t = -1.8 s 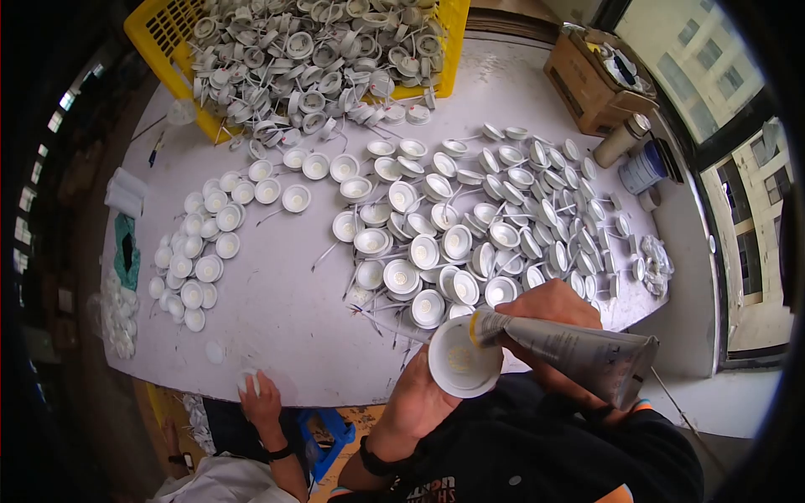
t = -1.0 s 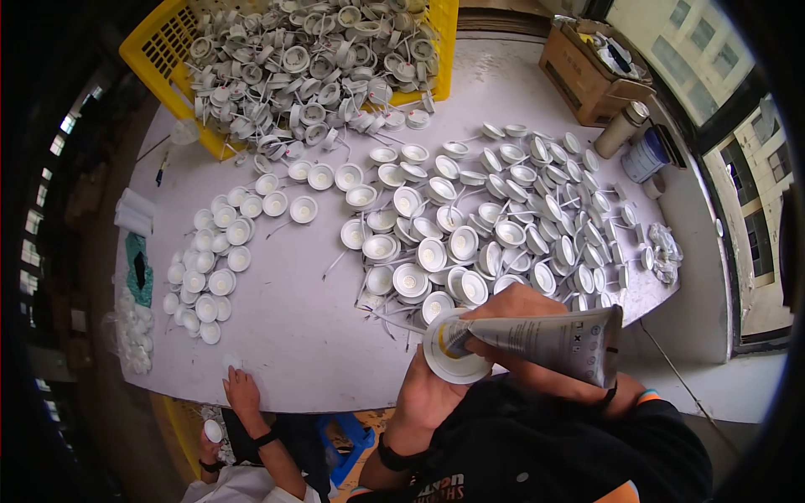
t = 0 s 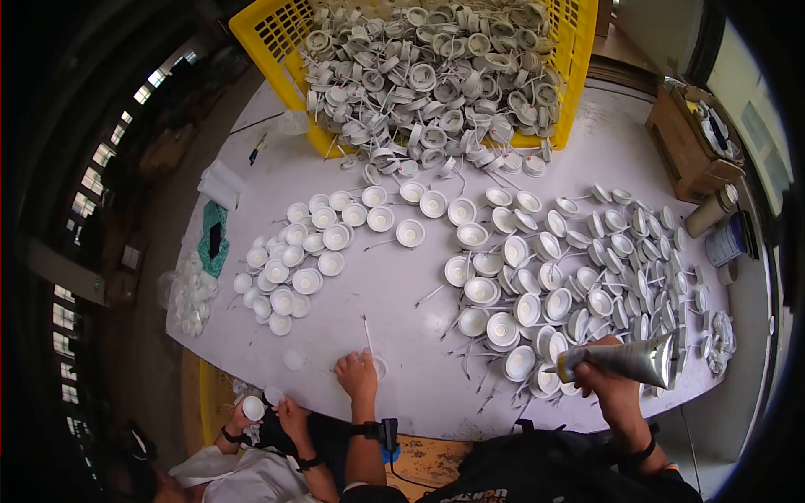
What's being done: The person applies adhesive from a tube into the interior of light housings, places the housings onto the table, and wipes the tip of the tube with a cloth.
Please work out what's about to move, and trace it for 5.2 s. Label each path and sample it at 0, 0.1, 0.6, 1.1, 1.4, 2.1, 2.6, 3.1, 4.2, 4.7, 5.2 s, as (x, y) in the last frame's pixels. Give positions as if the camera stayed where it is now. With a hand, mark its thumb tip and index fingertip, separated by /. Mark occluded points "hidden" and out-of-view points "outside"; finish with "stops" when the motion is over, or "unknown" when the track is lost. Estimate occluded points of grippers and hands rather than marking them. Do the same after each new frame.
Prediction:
silver adhesive tube: (621, 361) (628, 350) (632, 312) (646, 343) (656, 395) (650, 429) (641, 443) (636, 450) (616, 360) (617, 302) (630, 316)
white round light housing: (376, 368) (373, 368) (356, 368) (356, 368) (356, 368) (356, 368) hidden hidden hidden hidden hidden
white round light housing: (410, 233) (410, 233) (413, 233) (443, 324) (529, 404) (574, 438) (573, 437) (565, 427) (386, 368) stops
white round light housing: (380, 219) (380, 219) (380, 219) (380, 219) (380, 219) (380, 219) (380, 219) (380, 219) (380, 219) (380, 220) (405, 254)
left hand: (365, 352)/(351, 354) (370, 332)/(359, 329) (408, 235)/(400, 243) (436, 327)/(448, 307) (496, 394)/(531, 367) (535, 433)/(568, 403) (532, 425)/(569, 404) (518, 421)/(552, 392) (375, 350)/(365, 351) (383, 220)/(373, 230) (406, 257)/(416, 253)
right hand: (578, 369)/(585, 357) (583, 360)/(589, 347) (596, 315)/(602, 310) (611, 354)/(606, 340) (619, 407)/(616, 383) (604, 428)/(607, 416) (600, 435)/(604, 412) (599, 455)/(600, 435) (577, 368)/(582, 358) (586, 306)/(589, 298) (600, 319)/(600, 307)

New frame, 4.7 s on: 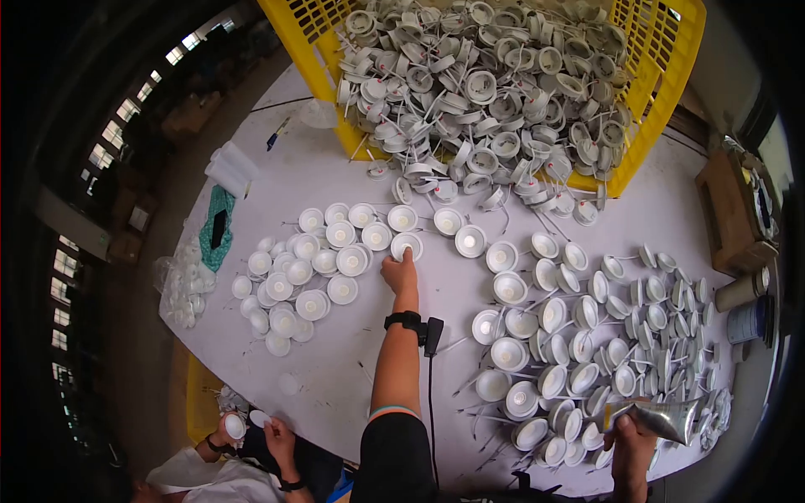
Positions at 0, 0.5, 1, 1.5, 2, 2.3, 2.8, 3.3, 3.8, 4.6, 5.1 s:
silver adhesive tube: (654, 417) (660, 433) outside outside outside outside outside outside (647, 498) (641, 453) (633, 415)
white round light housing: (406, 248) (434, 307) outside outside outside outside outside outside (470, 489) (408, 426) (408, 426)
left hand: (410, 248)/(396, 255) (434, 307)/(445, 301) (533, 488)/(574, 468) outside/(591, 498) outside/(588, 498) outside/(581, 491) outside/(579, 491) outside/(577, 494) (452, 474)/(471, 465) (348, 304)/(347, 304) (351, 264)/(346, 275)
right hand: (624, 418)/(627, 403) (633, 435)/(635, 416) outside/(636, 500) outside outside outside outside outside outside/(613, 502) (611, 454)/(610, 447) (601, 415)/(599, 415)

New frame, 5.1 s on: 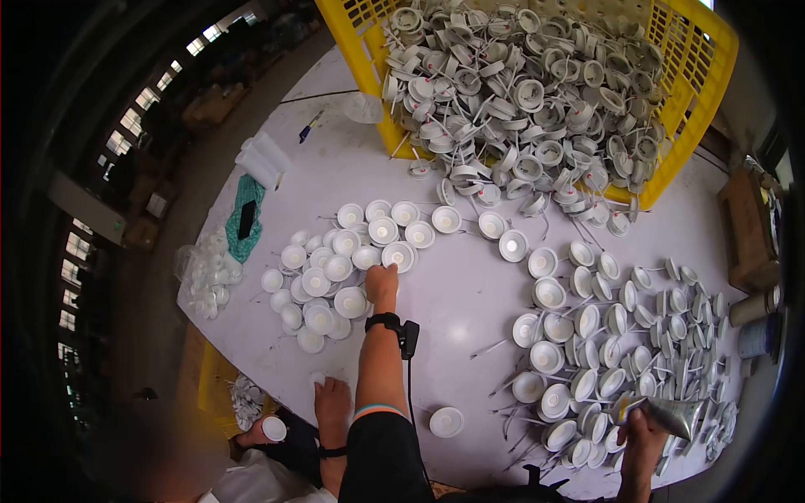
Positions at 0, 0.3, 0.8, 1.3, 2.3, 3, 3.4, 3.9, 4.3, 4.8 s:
silver adhesive tube: (663, 414) (667, 422) (684, 462) outside outside outside outside outside (660, 485) (670, 445)
white round light housing: (398, 257) (401, 264) (473, 383) outside hidden outside outside (585, 502) (448, 431) (426, 427)
left hand: (394, 263)/(386, 273) (392, 266)/(393, 271) (473, 391)/(481, 368) (579, 500)/(605, 474) unknown
right hand: (636, 413)/(633, 414) (641, 421)/(639, 420) (665, 462)/(665, 448) outside/(647, 502) outside outside/(651, 502) outside outside/(638, 498) (630, 489)/(640, 477) (643, 443)/(648, 432)

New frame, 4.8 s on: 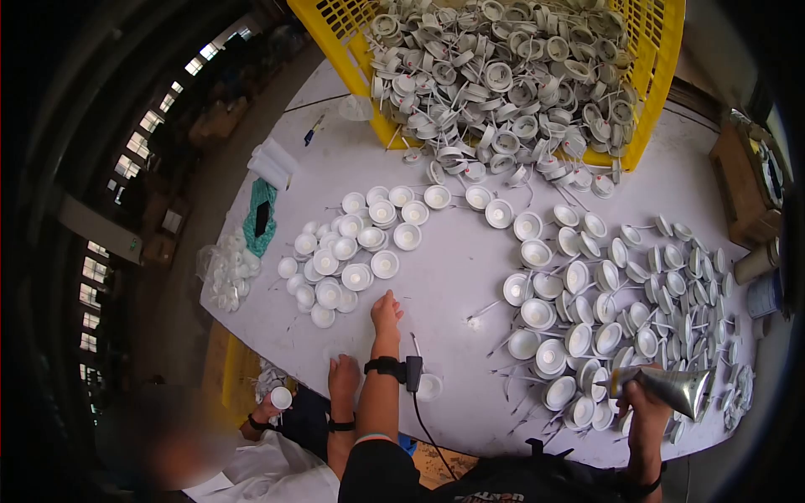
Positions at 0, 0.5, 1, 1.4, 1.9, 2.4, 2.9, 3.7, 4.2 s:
silver adhesive tube: (663, 386) (658, 360) (667, 429) (659, 494) (653, 501) outside outside (657, 461) (649, 430)
white round light housing: (385, 264) (398, 268) (512, 398) (579, 473) (584, 490) (583, 482) (570, 470) (525, 438) (424, 397)
left hand: (389, 290)/(391, 295) (396, 272)/(398, 277) (490, 393)/(521, 367) (550, 455)/(585, 441) (557, 476)/(589, 454) (554, 467)/(588, 452) (541, 461)/(575, 434) (495, 423)/(530, 410) (418, 369)/(410, 371)
right hand: (630, 383)/(636, 373) (626, 357)/(632, 352) (633, 430)/(639, 411) (622, 484)/(626, 472) (617, 489)/(627, 481) (609, 493)/(621, 473) outside/(617, 485) (619, 459)/(627, 443) (613, 434)/(621, 421)

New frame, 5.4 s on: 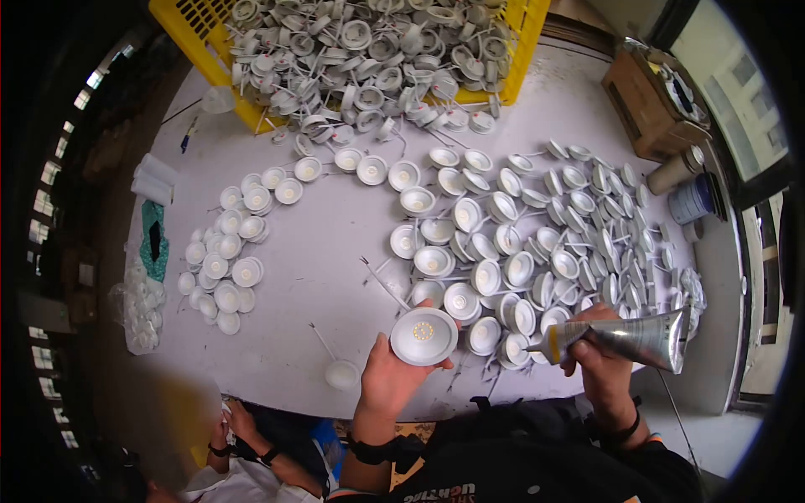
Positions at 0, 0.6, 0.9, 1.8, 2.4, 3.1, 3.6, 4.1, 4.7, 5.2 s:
silver adhesive tube: (621, 338) (636, 420) (634, 427) (614, 443) (618, 388) (600, 300) (598, 262) (631, 290) (654, 401) (649, 413)
white round light housing: (424, 336) (539, 421) (541, 425) (516, 418) (414, 386) (335, 354) stops
white round light housing: (288, 191) (288, 191) (288, 191) (288, 191) (288, 191) (288, 191) (293, 194) (354, 288) (539, 407) (557, 424)
left hand: (388, 331)/(425, 304) (496, 418)/(533, 387) (501, 425)/(534, 391) (477, 423)/(509, 386) (387, 380)/(419, 364) (298, 271)/(299, 270) (294, 197)/(294, 210) (350, 288)/(360, 266) (498, 401)/(533, 373) (519, 427)/(545, 383)
right hand: (575, 348)/(574, 324) (582, 416)/(593, 407) (577, 422)/(588, 409) (569, 452)/(564, 437) (566, 401)/(569, 377) (563, 304)/(565, 296) (559, 267)/(561, 269) (600, 294)/(595, 290) (592, 408)/(604, 391) (598, 418)/(601, 405)

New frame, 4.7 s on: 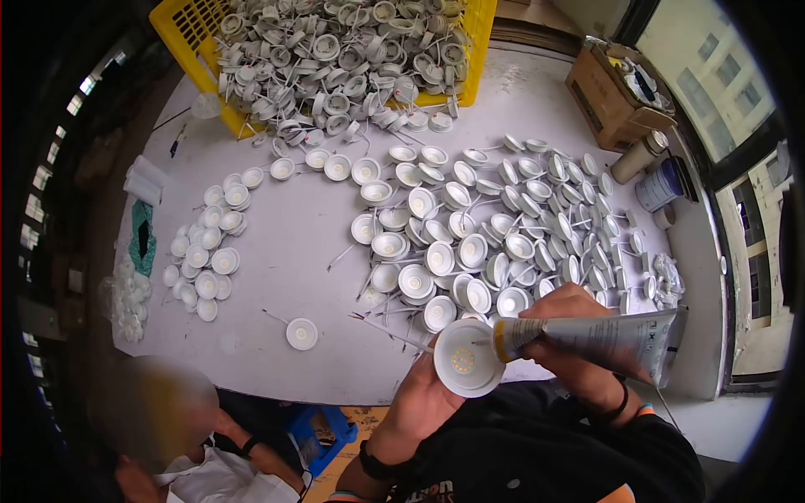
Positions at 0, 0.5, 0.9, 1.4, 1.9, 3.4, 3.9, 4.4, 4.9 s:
silver adhesive tube: (591, 341) (587, 355) (574, 372) (563, 394) (541, 327) (541, 224) (573, 240) (581, 322) (574, 333)
white round light housing: (469, 357) (488, 374) (480, 365) (448, 357) (432, 357) hidden hidden hidden hidden
white round light housing: (282, 169) (282, 169) (282, 169) (282, 169) (282, 169) (286, 173) (327, 244) (467, 331) (477, 344)
left hand: (425, 348)/(466, 328) (443, 371)/(478, 337) (436, 364)/(474, 334) (403, 357)/(439, 325) (390, 350)/(426, 324) (286, 174)/(285, 184) (311, 247)/(332, 225) (429, 320)/(470, 302) (434, 337)/(472, 315)
right hand: (518, 350)/(524, 327) (525, 359)/(522, 341) (511, 360)/(506, 335) (519, 398)/(506, 368) (476, 338)/(476, 323) (509, 223)/(513, 220) (528, 236)/(529, 235) (515, 325)/(512, 306) (512, 327)/(510, 310)

